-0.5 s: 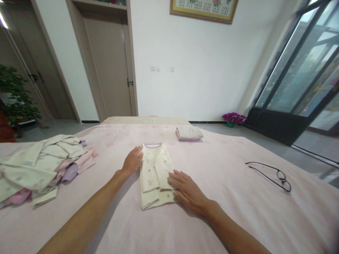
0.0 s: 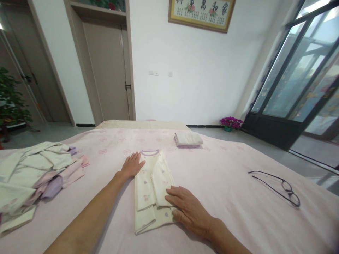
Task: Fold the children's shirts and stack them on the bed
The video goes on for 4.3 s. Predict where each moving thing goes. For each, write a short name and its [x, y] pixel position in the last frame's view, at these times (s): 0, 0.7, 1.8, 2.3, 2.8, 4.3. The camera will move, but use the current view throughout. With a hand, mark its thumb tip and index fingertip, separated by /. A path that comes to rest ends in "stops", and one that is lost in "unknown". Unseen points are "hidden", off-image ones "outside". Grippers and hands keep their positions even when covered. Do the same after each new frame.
cream patterned shirt with purple collar: [155, 189] [157, 188] [157, 188] [156, 187] [152, 175] [151, 172]
left hand: [144, 161]/[140, 154] [133, 193]/[141, 185] [136, 200]/[144, 196] [140, 201]/[145, 199] [137, 181]/[138, 180] [135, 191]/[142, 177]
right hand: [174, 214]/[166, 200] [183, 196]/[177, 191] [178, 199]/[171, 192] [173, 196]/[164, 190] [170, 173]/[168, 177] [169, 184]/[165, 175]

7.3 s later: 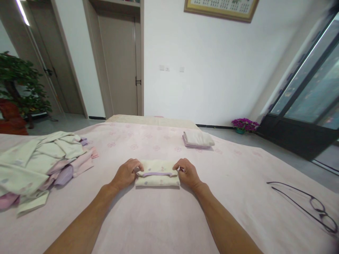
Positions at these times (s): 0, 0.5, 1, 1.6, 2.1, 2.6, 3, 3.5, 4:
cream patterned shirt with purple collar: [158, 174] [160, 174] [154, 172] [172, 155] [190, 136] [201, 133] [200, 133] [201, 135] [201, 135]
left hand: [133, 174]/[142, 173] [154, 180]/[152, 180] [145, 184]/[153, 180] [138, 166]/[139, 155] [142, 170]/[146, 163] [143, 169]/[148, 165] stops
right hand: [182, 172]/[175, 171] [173, 176]/[167, 179] [155, 192]/[155, 169] [176, 154]/[174, 152] [196, 136]/[195, 132] [203, 133]/[199, 128] [198, 134]/[195, 130] unknown

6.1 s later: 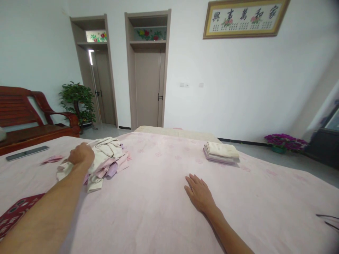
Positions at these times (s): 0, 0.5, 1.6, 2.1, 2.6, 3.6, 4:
cream patterned shirt with purple collar: [95, 157] [155, 175] [173, 187] [176, 191] [178, 191] stops
left hand: [94, 140]/[95, 142] [160, 150]/[163, 152] [166, 157]/[165, 160] [183, 167]/[185, 169] [181, 168]/[186, 166] unknown
right hand: [187, 187]/[187, 178] [200, 178]/[197, 174] [199, 185]/[198, 187] [193, 172]/[184, 155] [184, 174]/[178, 167] unknown

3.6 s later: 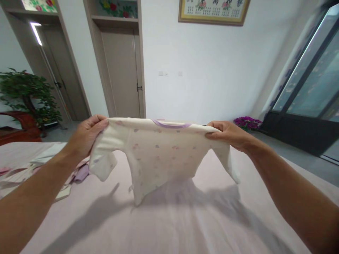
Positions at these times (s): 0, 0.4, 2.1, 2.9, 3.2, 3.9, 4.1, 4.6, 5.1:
cream patterned shirt with purple collar: [158, 176] [159, 176] [165, 181] [163, 184] [163, 185] [163, 182] stops

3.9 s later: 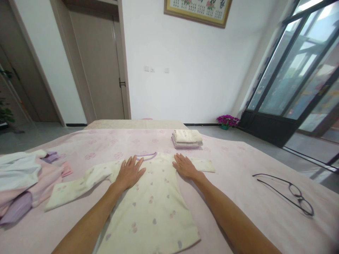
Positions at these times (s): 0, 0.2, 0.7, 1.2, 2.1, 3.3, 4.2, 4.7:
cream patterned shirt with purple collar: [150, 198] [150, 198] [150, 197] [149, 197] [151, 198] [142, 204] [140, 204] [138, 205]
right hand: [174, 164]/[175, 157] [194, 163]/[196, 157] [199, 168]/[198, 168] [201, 171]/[198, 170] [199, 163]/[195, 165] [148, 167]/[156, 158] stops

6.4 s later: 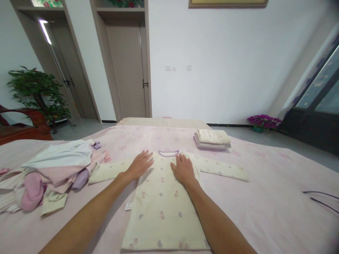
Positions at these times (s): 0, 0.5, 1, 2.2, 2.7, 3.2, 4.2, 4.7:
cream patterned shirt with purple collar: [164, 197] [164, 197] [164, 197] [175, 197] [174, 199] [174, 198] stops
left hand: [151, 162]/[151, 155] [151, 165]/[151, 158] [160, 188]/[157, 173] [169, 229]/[176, 211] [173, 251]/[178, 249] outside/[175, 253] [168, 219]/[169, 195] [168, 219]/[168, 195]
right hand: [173, 164]/[177, 156] [173, 164]/[177, 156] [173, 169]/[176, 160] [211, 202]/[211, 203] [211, 202]/[211, 197] [212, 253]/[199, 247] [201, 198]/[197, 189] [201, 194]/[197, 185]

